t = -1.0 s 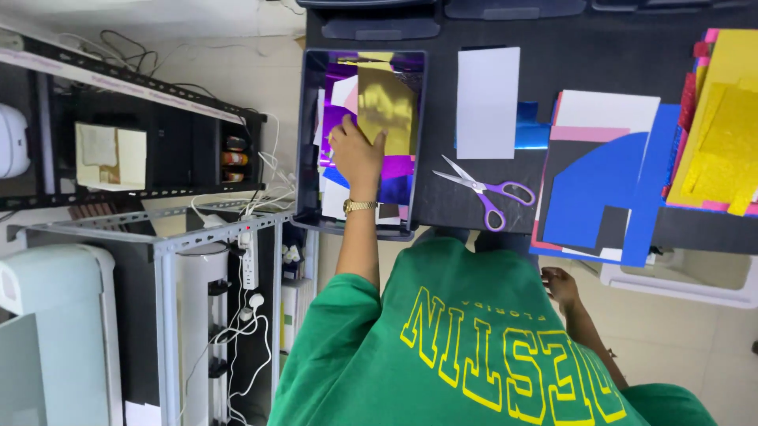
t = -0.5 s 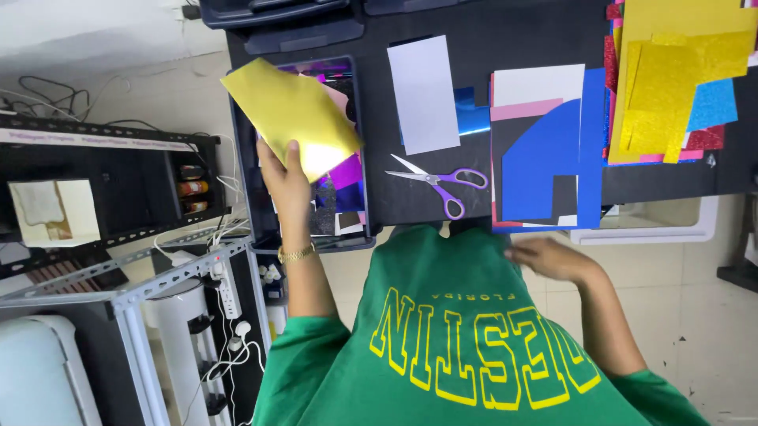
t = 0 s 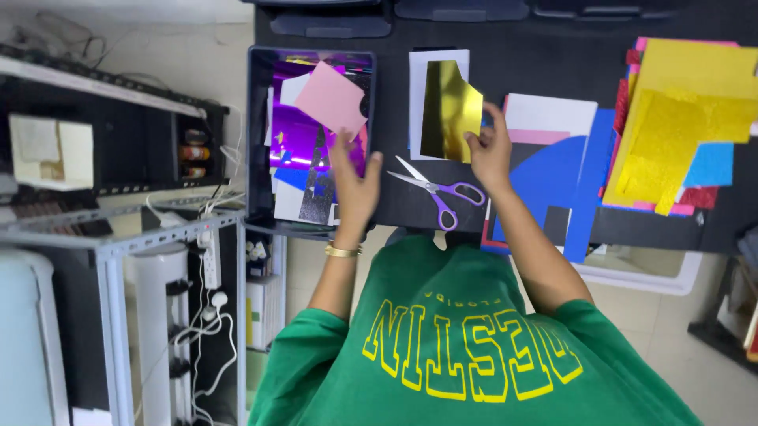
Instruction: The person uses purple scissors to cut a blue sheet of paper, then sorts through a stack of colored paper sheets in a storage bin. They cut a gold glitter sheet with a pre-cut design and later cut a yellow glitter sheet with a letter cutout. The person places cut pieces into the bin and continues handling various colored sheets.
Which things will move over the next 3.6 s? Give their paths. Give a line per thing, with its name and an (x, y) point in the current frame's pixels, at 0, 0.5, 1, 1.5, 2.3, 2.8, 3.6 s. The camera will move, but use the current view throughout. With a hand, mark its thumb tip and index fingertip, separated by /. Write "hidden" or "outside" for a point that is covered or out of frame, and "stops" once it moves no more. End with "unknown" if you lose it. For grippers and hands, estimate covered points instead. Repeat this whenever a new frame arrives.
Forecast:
notched pink paper sheet: (330, 101) (295, 93) (269, 103) (540, 149) outside hidden hidden
purple foil strip with star cutouts: (298, 140) (298, 140) (298, 140) (301, 111) (297, 124) (304, 113) (279, 138)
left hand: (379, 157)/(345, 131) (336, 122)/(289, 93) (346, 146)/(330, 132) (340, 132)/(312, 108) (320, 153)/(308, 142) (311, 145)/(297, 125) (292, 173)/(271, 144)
right hand: (470, 136)/(486, 105) (446, 126)/(451, 116) (386, 155)/(384, 138) (555, 177)/(583, 160) outside (607, 136)/(618, 120) (437, 217)/(448, 194)

